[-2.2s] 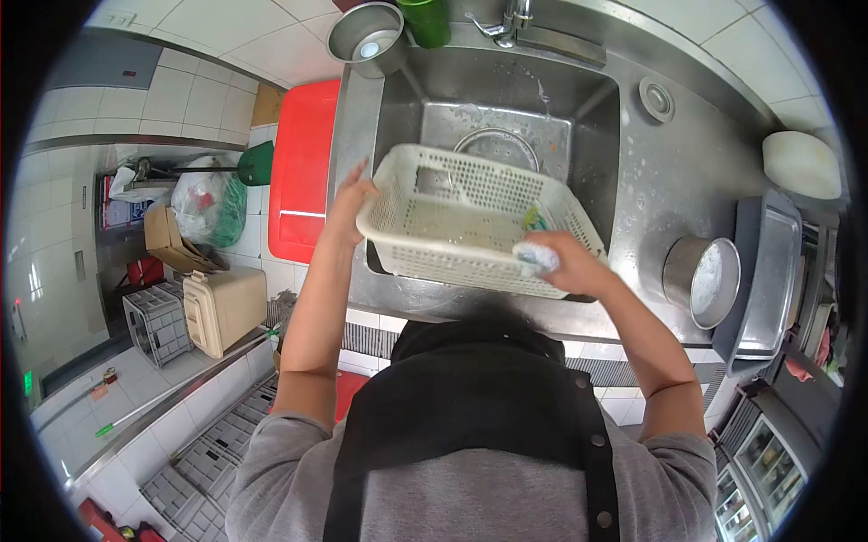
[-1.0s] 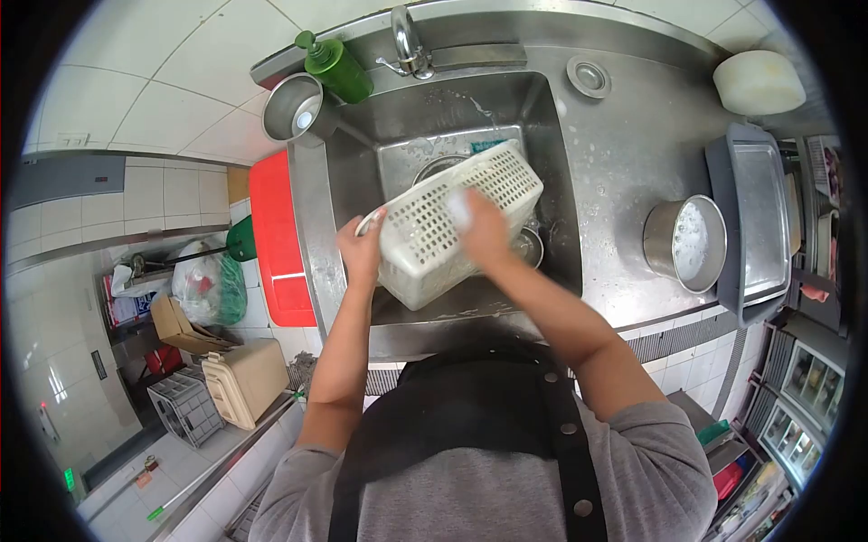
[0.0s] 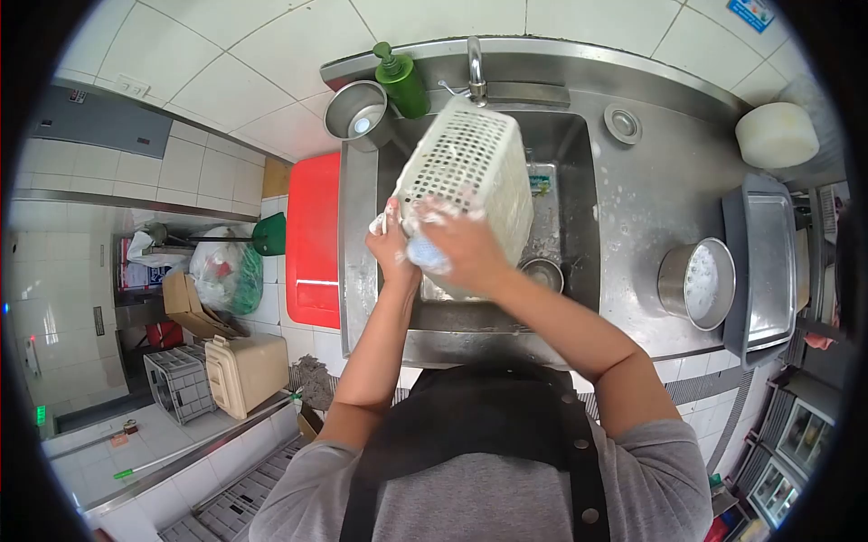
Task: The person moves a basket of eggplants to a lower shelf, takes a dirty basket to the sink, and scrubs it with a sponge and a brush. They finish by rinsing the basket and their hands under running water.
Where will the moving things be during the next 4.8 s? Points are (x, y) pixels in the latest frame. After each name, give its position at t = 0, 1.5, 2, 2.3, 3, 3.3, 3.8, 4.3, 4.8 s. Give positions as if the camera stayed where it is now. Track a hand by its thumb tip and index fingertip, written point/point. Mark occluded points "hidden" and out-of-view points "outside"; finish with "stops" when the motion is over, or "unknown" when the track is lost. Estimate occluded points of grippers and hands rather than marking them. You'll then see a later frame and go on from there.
white perforated plastic basket: (468, 190) (476, 218) (467, 231) (466, 233) (449, 250) (463, 237) (454, 235) (454, 227) (456, 238)
light blue sponge: (427, 252) (424, 216) (476, 155) (471, 162) (462, 164) (432, 230) (464, 177) (419, 269) (417, 282)
left hand: (394, 201)/(405, 206) (394, 227)/(396, 234) (405, 232)/(407, 246) (413, 232)/(412, 248) (392, 254)/(387, 259) (369, 240)/(382, 257) (359, 239)/(374, 248) (343, 234)/(366, 242) (335, 225)/(360, 222)
right hand: (433, 256)/(425, 221) (437, 225)/(413, 206) (481, 170)/(474, 151) (469, 182)/(463, 163) (444, 179)/(451, 158) (428, 245)/(425, 212) (470, 188)/(459, 170) (416, 281)/(417, 253) (419, 300)/(409, 269)

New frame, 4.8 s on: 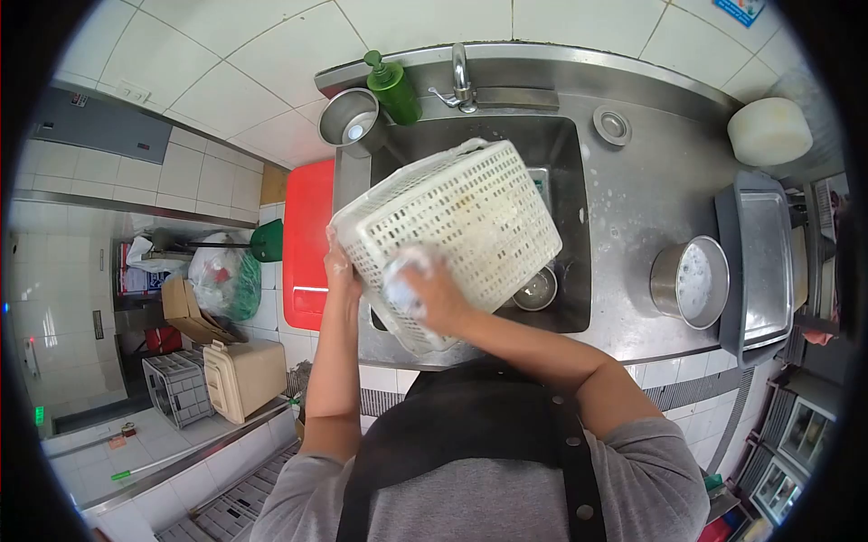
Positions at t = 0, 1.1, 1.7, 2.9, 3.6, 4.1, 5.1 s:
white perforated plastic basket: (445, 241) (393, 239) (400, 230) (385, 231) (423, 233) (512, 176) (437, 208)
light blue sponge: (406, 283) (383, 288) (421, 212) (639, 198) stops
chrome faucet lever: (442, 96) (442, 96) (442, 96) (442, 96) (423, 118) (433, 112) (451, 103)
left hand: (327, 229)/(352, 226) (300, 214)/(317, 224) (302, 220)/(324, 224) (274, 245)/(291, 244) (323, 234)/(353, 223) (473, 101)/(479, 96) (369, 203)/(388, 187)
right hand: (407, 301)/(397, 270) (382, 295)/(374, 269) (417, 226)/(418, 198) (488, 139)/(486, 111) (418, 125)/(418, 123) (544, 135)/(540, 111) (473, 133)/(468, 128)

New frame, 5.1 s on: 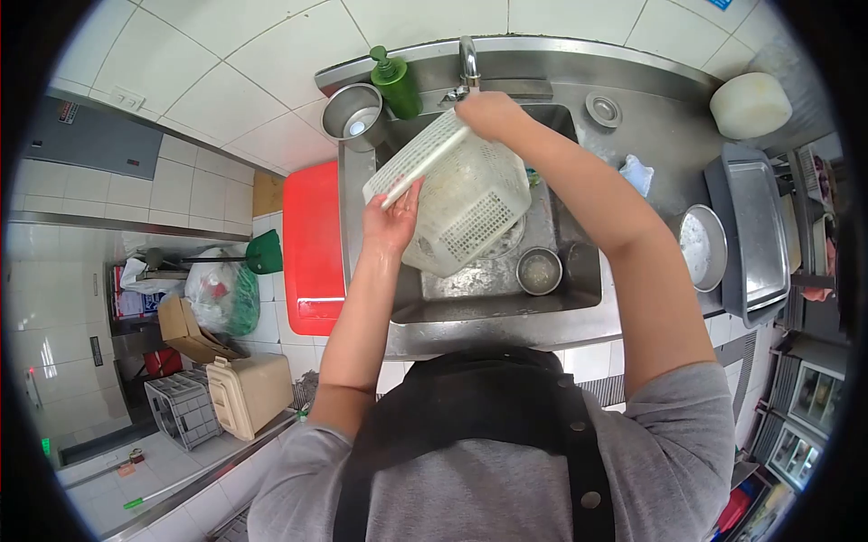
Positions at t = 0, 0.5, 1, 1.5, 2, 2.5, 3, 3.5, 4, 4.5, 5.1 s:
white perforated plastic basket: (452, 194) (529, 161) (577, 173) (578, 183) (554, 208) (426, 216) (414, 216) (397, 231) (398, 244) (417, 224) (410, 217)
gray scrub brush with teal and white bristles: (533, 176) (533, 176) (533, 176) (533, 176) (533, 176) (533, 176) (533, 176) (533, 176) (524, 194) (530, 110) (415, 172)
left hand: (385, 193)/(402, 177) (474, 181)/(461, 160) (476, 136)/(482, 105) (499, 132)/(489, 124) (455, 178)/(455, 169) (339, 251)/(340, 239) (328, 253)/(315, 245) (330, 252)/(313, 242) (331, 250)/(314, 244) (333, 245)/(315, 237) (328, 246)/(318, 234)
right hand: (482, 121)/(476, 116) (595, 187)/(590, 183) (657, 226)/(651, 210) (642, 271)/(651, 254) (650, 251)/(650, 235) (545, 166)/(554, 173) (566, 172)/(562, 162) (524, 177)/(524, 169) (524, 204)/(528, 201) (517, 111)/(520, 109) (424, 183)/(433, 158)

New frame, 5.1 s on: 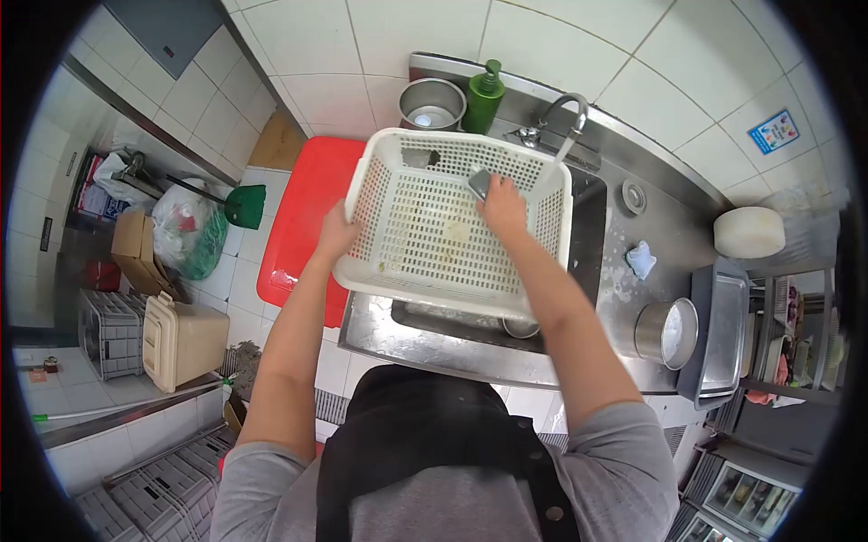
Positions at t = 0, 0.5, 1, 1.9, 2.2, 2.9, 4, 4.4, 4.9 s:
gray scrub brush with teal and white bristles: (484, 187) (442, 228) (470, 199) (471, 201) (386, 234) (419, 181) (398, 194) (399, 191) (380, 244)
right hand: (478, 199)/(495, 181) (449, 241)/(466, 228) (469, 213)/(489, 203) (470, 211)/(488, 200) (396, 249)/(409, 234) (425, 200)/(443, 188) (406, 212)/(417, 194) (406, 209)/(421, 192) (404, 261)/(405, 240)

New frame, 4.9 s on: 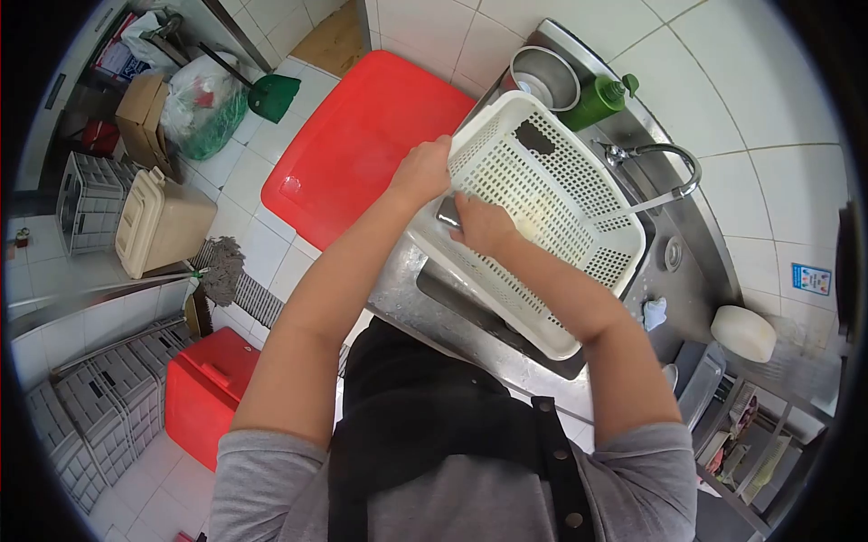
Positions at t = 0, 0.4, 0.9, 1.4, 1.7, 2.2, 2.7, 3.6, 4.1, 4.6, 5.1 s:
white perforated plastic basket: (526, 224) (526, 224) (531, 228) (529, 222) (536, 216) (536, 211) (535, 215) (535, 220) (541, 228) (575, 253) (588, 273)
gray scrub brush with teal and white bristles: (452, 213) (493, 180) (451, 226) (575, 217) (571, 209) (565, 191) (478, 238) (545, 226) (634, 199) (616, 216) (600, 225)
left hand: (440, 163)/(441, 154) (443, 165)/(437, 153) (442, 165)/(440, 152) (445, 164)/(441, 153) (451, 166)/(446, 154) (446, 164)/(441, 154) (443, 162)/(440, 149) (453, 164)/(451, 153) (455, 229)/(467, 204) (482, 256)/(493, 235) (509, 282)/(520, 265)
right hand: (457, 233)/(466, 210) (482, 193)/(504, 181) (450, 231)/(467, 219) (567, 235)/(581, 202) (563, 219)/(582, 196) (551, 197)/(572, 197) (476, 256)/(489, 232) (538, 240)/(551, 219) (619, 187)/(630, 203) (613, 198)/(616, 214) (612, 215)/(604, 229)

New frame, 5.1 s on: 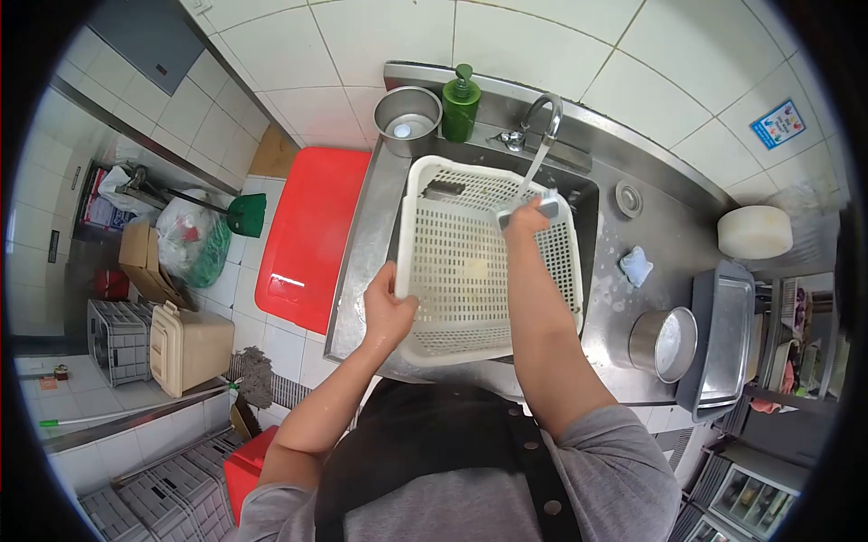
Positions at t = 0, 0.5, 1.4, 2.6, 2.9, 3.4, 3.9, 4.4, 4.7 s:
white perforated plastic basket: (486, 260) (480, 260) (496, 269) (519, 265) (528, 269) (511, 271) (515, 267) (469, 255) (452, 250)
gray scrub brush with teal and white bristles: (529, 210) (488, 202) (511, 199) (507, 161) (519, 176) (558, 173) (564, 200) (514, 231) (510, 184)
left hand: (409, 299)/(411, 281) (402, 297)/(401, 284) (414, 306)/(416, 294) (454, 267)/(457, 262) (472, 279)/(475, 267) (454, 283)/(458, 271) (456, 279)/(458, 267) (429, 280)/(428, 274) (415, 282)/(412, 275)
right hand: (534, 195)/(537, 211) (486, 195)/(507, 198) (502, 198)/(522, 200) (489, 174)/(519, 168) (505, 172)/(527, 178) (570, 157)/(569, 181) (554, 186)/(563, 213) (510, 223)/(520, 220) (495, 178)/(508, 171)

